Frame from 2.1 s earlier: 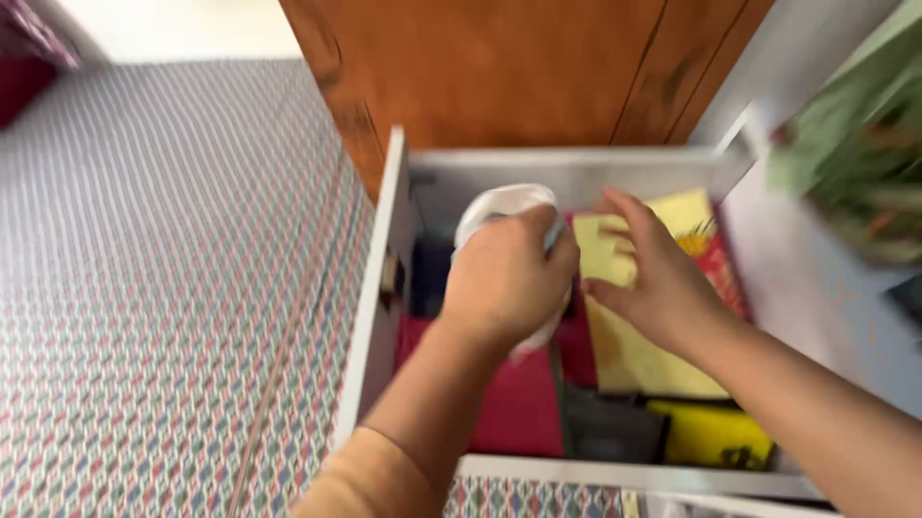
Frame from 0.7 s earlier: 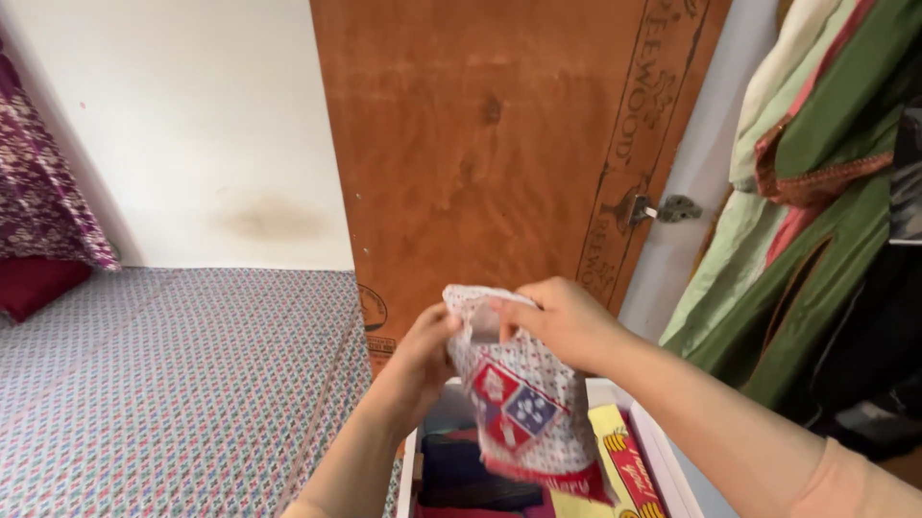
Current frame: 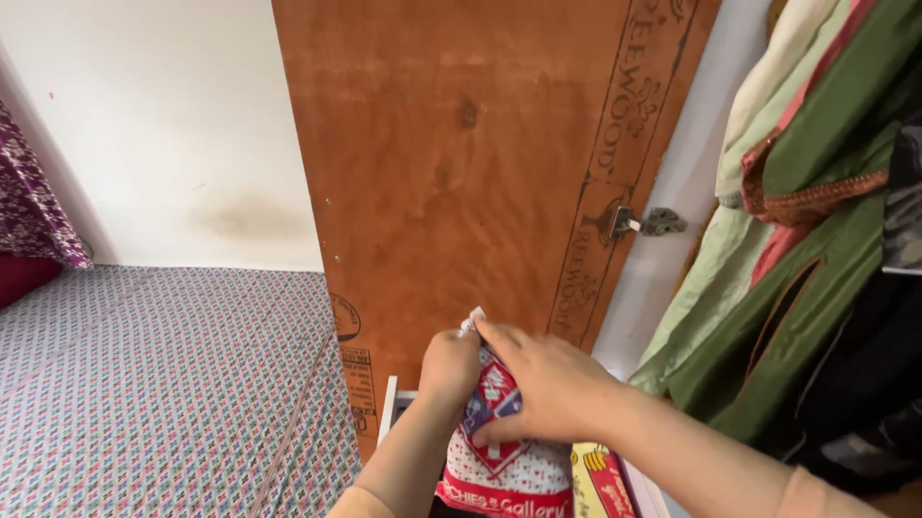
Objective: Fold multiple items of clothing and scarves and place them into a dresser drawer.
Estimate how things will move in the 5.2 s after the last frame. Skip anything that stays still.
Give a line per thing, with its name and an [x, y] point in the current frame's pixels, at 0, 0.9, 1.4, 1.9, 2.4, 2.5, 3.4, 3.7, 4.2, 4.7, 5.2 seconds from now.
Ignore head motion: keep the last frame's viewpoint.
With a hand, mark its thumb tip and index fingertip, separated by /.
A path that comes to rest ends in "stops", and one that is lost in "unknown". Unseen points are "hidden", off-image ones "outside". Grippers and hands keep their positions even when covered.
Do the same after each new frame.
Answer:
red and white printed plastic bag: [504, 439] [566, 439] [570, 405] [563, 421] outside outside outside outside outside outside outside
yellow thank-you bag: [601, 482] [601, 482] [601, 482] [601, 482] [601, 482] [601, 482] [601, 482] [601, 482] outside [538, 501] [539, 471]
left hand: [473, 328]/[488, 348] [577, 418]/[571, 377] [564, 373]/[494, 318] [546, 391]/[551, 395] [541, 479]/[531, 472] [544, 505]/[528, 502] outside outside outside outside outside/[560, 494]
right hand: [478, 443]/[475, 305] [548, 388]/[556, 358] [570, 362]/[589, 343] [590, 369]/[585, 375] [600, 493]/[587, 491] outside/[592, 508] outside outside outside outside/[603, 506] [575, 496]/[592, 468]

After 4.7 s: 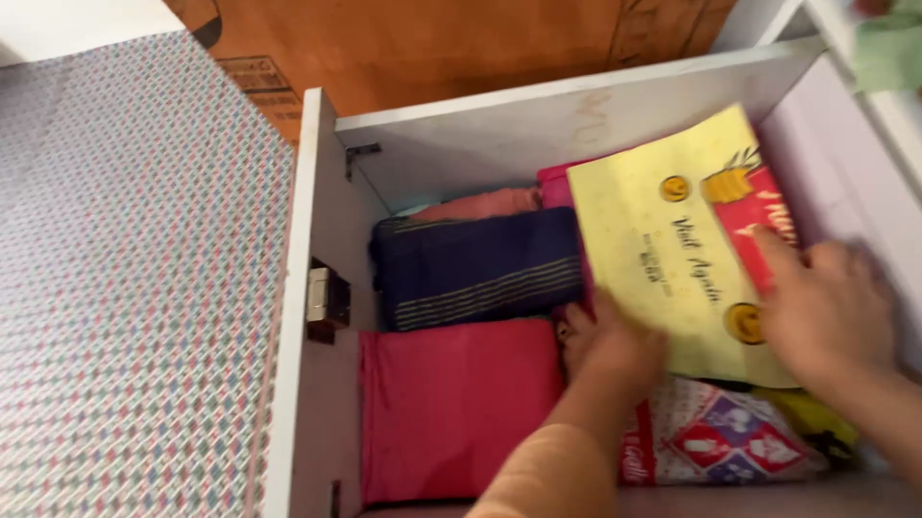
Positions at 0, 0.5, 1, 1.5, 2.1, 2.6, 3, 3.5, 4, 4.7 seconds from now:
red and white printed plastic bag: [713, 436] [713, 436] [713, 436] [713, 436] [713, 436] [697, 418] [707, 419] [724, 411] [719, 429] [711, 413]
yellow thank-you bag: [691, 256] [702, 228] [685, 237] [690, 232] [704, 227] [720, 235] stops
left hand: [659, 336]/[591, 288] [702, 296]/[668, 227] [681, 311]/[645, 247] [679, 210]/[651, 167] [677, 252]/[641, 194] [660, 410]/[640, 356] [666, 379]/[633, 372] [656, 410]/[640, 364] [631, 364]/[614, 347] [614, 355]/[607, 320]
right hand: [769, 294]/[763, 234] [697, 225]/[739, 170] [660, 175]/[685, 130] [706, 195]/[719, 158] [711, 234]/[745, 193] [736, 393]/[728, 370] [772, 386]/[771, 379] [805, 356]/[805, 353] [786, 314]/[791, 289] [666, 304]/[710, 244]

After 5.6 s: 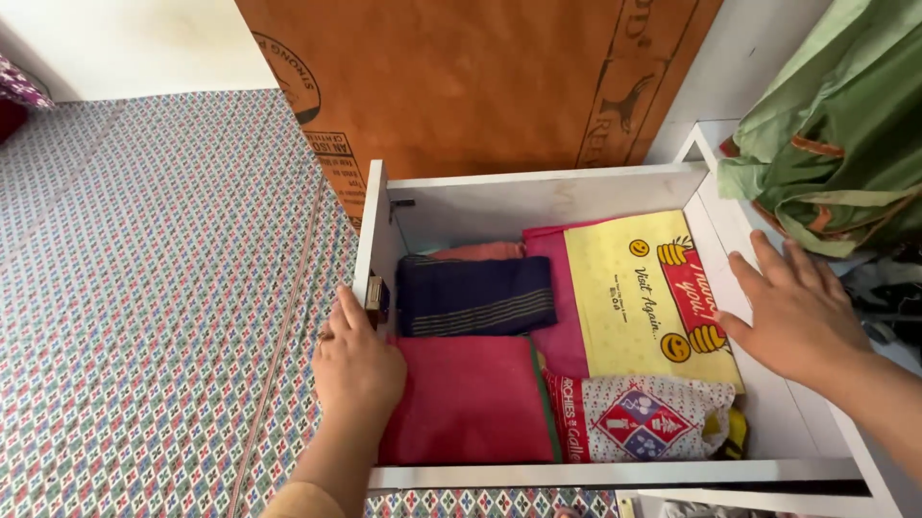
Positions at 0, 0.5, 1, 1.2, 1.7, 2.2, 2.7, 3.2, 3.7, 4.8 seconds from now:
white wooden drawer: [555, 328] [568, 317] [624, 312] [637, 309] [671, 307] [684, 315] [693, 320] [710, 310] [715, 316] [701, 234]
left hand: [383, 332]/[335, 288] [405, 331]/[355, 281] [502, 323]/[447, 272] [540, 316]/[488, 269] [635, 290]/[583, 262] [688, 277]/[660, 265] [677, 289]/[713, 285] [733, 287]/[772, 285] [732, 298]/[764, 293] [643, 441]/[666, 460]
right hand: [724, 315]/[739, 253] [701, 307]/[743, 231] [709, 295]/[760, 224] [714, 293]/[762, 223] [729, 273]/[774, 213] [711, 286]/[776, 211] [716, 300]/[773, 214] [755, 290]/[759, 222] [759, 295]/[778, 234] [710, 330]/[774, 258]

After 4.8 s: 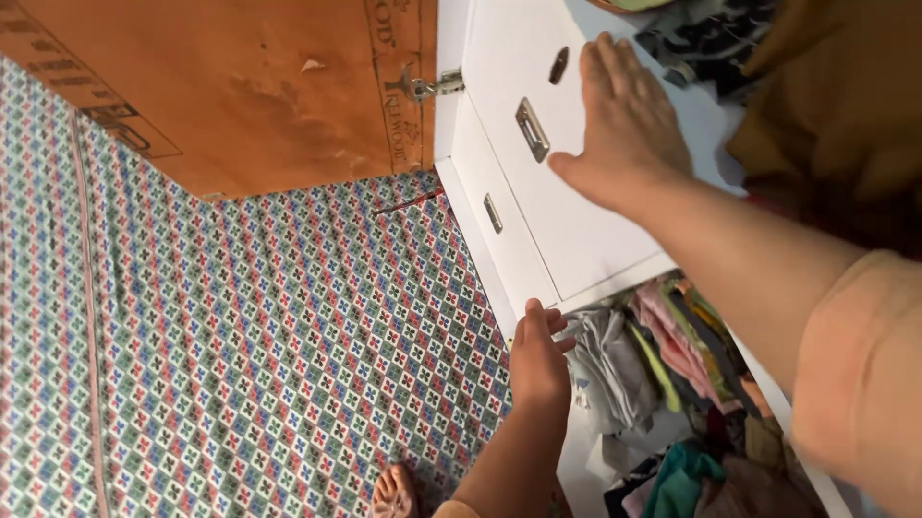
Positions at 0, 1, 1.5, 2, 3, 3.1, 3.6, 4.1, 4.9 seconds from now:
pink plaid scarf: [756, 494] [756, 494] outside outside hidden hidden hidden hidden hidden
left hand: [530, 306]/[557, 314] [620, 463]/[641, 491] [652, 489]/[666, 512] [679, 490]/[686, 500] unknown
right hand: [557, 157]/[597, 39] outside outside outside unknown

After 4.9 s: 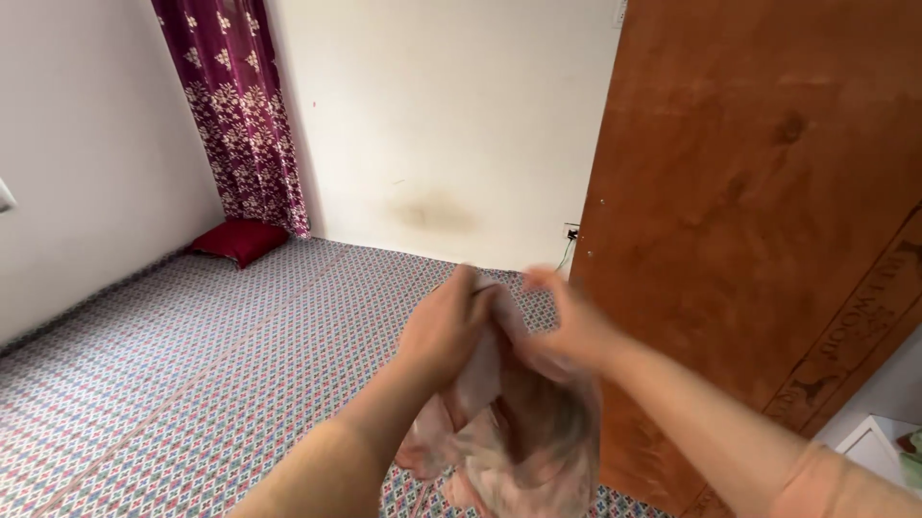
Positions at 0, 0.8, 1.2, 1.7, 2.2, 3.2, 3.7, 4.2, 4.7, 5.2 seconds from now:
pink plaid scarf: [504, 417] [471, 407] [466, 417] [466, 422] [451, 423] [403, 422] [361, 407] [374, 363] [343, 371] [390, 388]
left hand: [491, 291]/[471, 291] [385, 323]/[379, 345] [440, 332]/[444, 338] [429, 305]/[429, 313] [446, 369]/[446, 344] [97, 408]/[106, 409] outside [363, 175]/[351, 140] [361, 211]/[322, 204] [316, 320]/[309, 300]
right hand: [528, 325]/[538, 273] [500, 295]/[481, 298] [511, 303]/[497, 306] [513, 340]/[520, 334] [505, 323]/[504, 316] [627, 282]/[617, 276] [737, 253]/[730, 237] [376, 136]/[363, 151] [420, 346]/[426, 333] [470, 306]/[483, 297]

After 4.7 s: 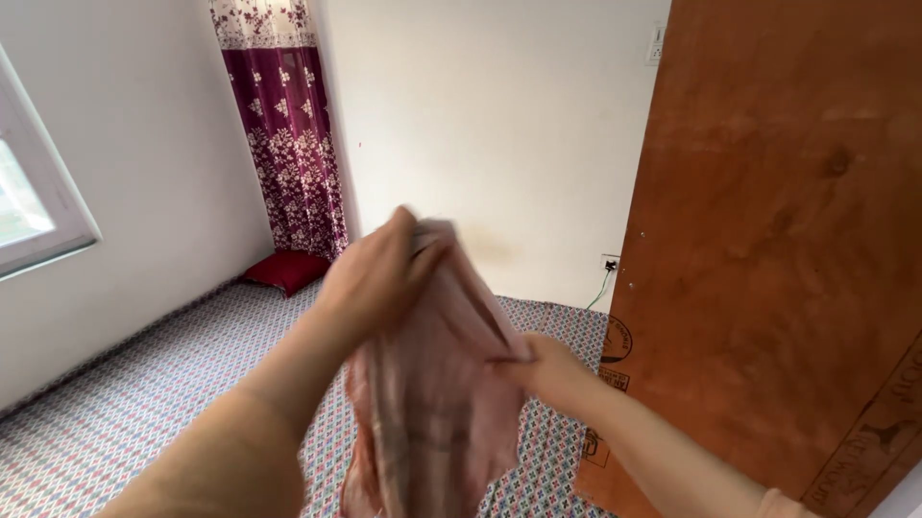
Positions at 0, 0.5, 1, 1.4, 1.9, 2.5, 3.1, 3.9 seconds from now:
pink plaid scarf: [435, 388] [474, 407] [478, 415] [469, 417] [458, 425] [473, 415] [472, 377] [484, 449]
left hand: [443, 242]/[407, 236] [393, 342]/[383, 323] [435, 322]/[427, 335] [491, 348]/[491, 326] [467, 352]/[467, 327] [465, 292]/[478, 306] [451, 282]/[461, 270] [497, 355]/[493, 352]
right hand: [488, 369]/[491, 357] [537, 332]/[547, 324] [550, 302]/[542, 313] [523, 314]/[505, 294] [490, 352]/[496, 326] [485, 300]/[478, 299] [468, 338]/[472, 313] [493, 397]/[485, 380]

